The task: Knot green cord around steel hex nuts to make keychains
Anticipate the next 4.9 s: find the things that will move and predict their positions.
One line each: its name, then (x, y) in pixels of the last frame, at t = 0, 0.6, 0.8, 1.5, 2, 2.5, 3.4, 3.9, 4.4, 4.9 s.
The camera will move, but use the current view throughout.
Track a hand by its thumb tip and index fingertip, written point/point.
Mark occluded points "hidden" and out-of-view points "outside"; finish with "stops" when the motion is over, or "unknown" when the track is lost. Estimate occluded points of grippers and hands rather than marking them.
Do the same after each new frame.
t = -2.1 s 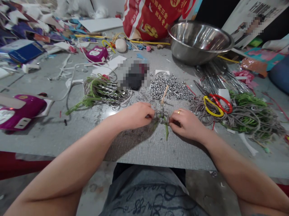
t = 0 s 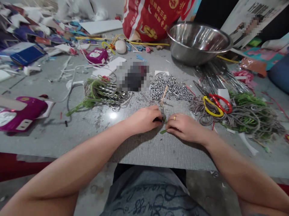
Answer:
left hand: (159, 122)/(159, 122) (159, 123)/(160, 124) (160, 122)/(161, 123) (157, 122)/(159, 122) (158, 122)/(160, 122) (154, 116)/(160, 117) (162, 120)/(165, 116) (161, 119)/(162, 120) (159, 119)/(156, 123) (159, 118)/(155, 121)
right hand: (166, 129)/(167, 131) (164, 119)/(162, 121) (164, 123)/(160, 120) (164, 120)/(165, 122) (163, 130)/(166, 119) (163, 127)/(159, 122) (164, 117)/(163, 117) (165, 117)/(164, 120) (162, 121)/(158, 118) (159, 129)/(160, 128)

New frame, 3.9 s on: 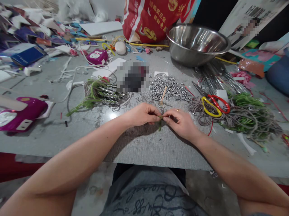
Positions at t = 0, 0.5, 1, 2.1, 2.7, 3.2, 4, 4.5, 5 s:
left hand: (160, 119)/(161, 121) (158, 120)/(156, 123) (158, 118)/(154, 121) (157, 120)/(152, 122) (156, 118)/(154, 121) (160, 115)/(157, 119) (161, 118)/(161, 121) (162, 117)/(162, 117) (161, 119)/(161, 118)
right hand: (164, 118)/(164, 120) (162, 121)/(158, 118) (159, 129)/(159, 128) (162, 121)/(162, 121) (162, 123)/(161, 123) (162, 125)/(160, 125) (165, 119)/(159, 111) (163, 117)/(163, 120) (164, 117)/(165, 120)

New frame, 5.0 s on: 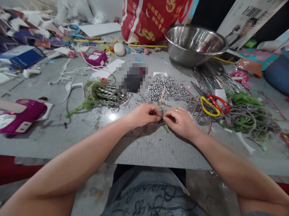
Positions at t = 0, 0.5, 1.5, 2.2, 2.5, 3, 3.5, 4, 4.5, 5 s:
left hand: (161, 119)/(160, 118) (158, 118)/(160, 120) (156, 120)/(158, 124) (157, 119)/(158, 125) (153, 119)/(158, 120) (158, 117)/(161, 113) (163, 125)/(160, 111) (164, 126)/(158, 109) (161, 125)/(149, 104) (156, 121)/(149, 103)
right hand: (163, 118)/(164, 120) (163, 118)/(164, 120) (162, 122)/(163, 121) (160, 128)/(161, 128) (162, 131)/(161, 132) (163, 133)/(161, 136) (165, 123)/(161, 119) (163, 123)/(163, 112) (164, 123)/(176, 108) (169, 120)/(179, 108)

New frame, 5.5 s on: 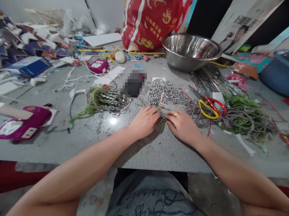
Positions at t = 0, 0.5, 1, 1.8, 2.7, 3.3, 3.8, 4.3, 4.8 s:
left hand: (157, 119)/(158, 119) (154, 127)/(156, 127) (158, 126)/(154, 126) (153, 128)/(152, 131) (150, 129)/(148, 131) (153, 124)/(151, 126) (150, 129)/(149, 132) (153, 129)/(152, 130) (155, 125)/(151, 125)
right hand: (167, 120)/(164, 120) (164, 123)/(164, 125) (165, 122)/(166, 125) (167, 129)/(169, 133) (168, 125)/(170, 124) (165, 128)/(168, 130) (169, 131)/(171, 133) (166, 132)/(167, 132) (163, 128)/(163, 127)

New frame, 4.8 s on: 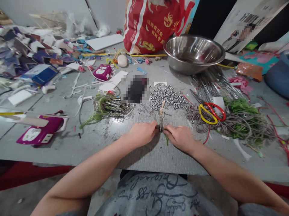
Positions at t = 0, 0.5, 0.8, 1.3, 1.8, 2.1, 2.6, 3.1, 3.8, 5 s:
green and grey cord keychain with hex nuts: (161, 126) (161, 128) (161, 127) (161, 128) (162, 128) (162, 129) (161, 129) (161, 130) (162, 125) (161, 119)
left hand: (156, 129)/(153, 129) (154, 133)/(152, 134) (152, 134)/(151, 136) (152, 136)/(151, 137) (151, 135)/(149, 138) (151, 136)/(150, 138) (151, 137)/(151, 139) (151, 140)/(148, 143) (160, 127)/(152, 131) (154, 121)/(149, 128)
right hand: (164, 132)/(165, 130) (165, 133)/(166, 134) (164, 134)/(167, 136) (166, 136)/(170, 141) (167, 138)/(171, 142) (165, 141)/(171, 145) (164, 141)/(169, 144) (164, 140)/(169, 145) (167, 113)/(166, 114) (170, 117)/(172, 121)

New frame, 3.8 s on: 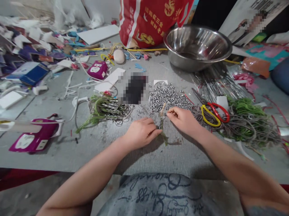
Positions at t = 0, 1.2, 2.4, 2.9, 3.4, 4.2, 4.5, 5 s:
green and grey cord keychain with hex nuts: (162, 127) (162, 122) (110, 106) hidden hidden hidden hidden hidden
left hand: (161, 131)/(152, 134) (155, 125)/(150, 132) (116, 106)/(121, 101) (158, 125)/(163, 121) (153, 119)/(156, 112) (154, 122)/(158, 116) (154, 120)/(155, 110) (159, 122)/(158, 108)
right hand: (168, 115)/(167, 116) (171, 120)/(173, 124) (190, 117)/(191, 118) (186, 115)/(184, 117) (190, 126)/(192, 126) (202, 121)/(197, 124) (199, 110)/(196, 109) (179, 113)/(172, 110)

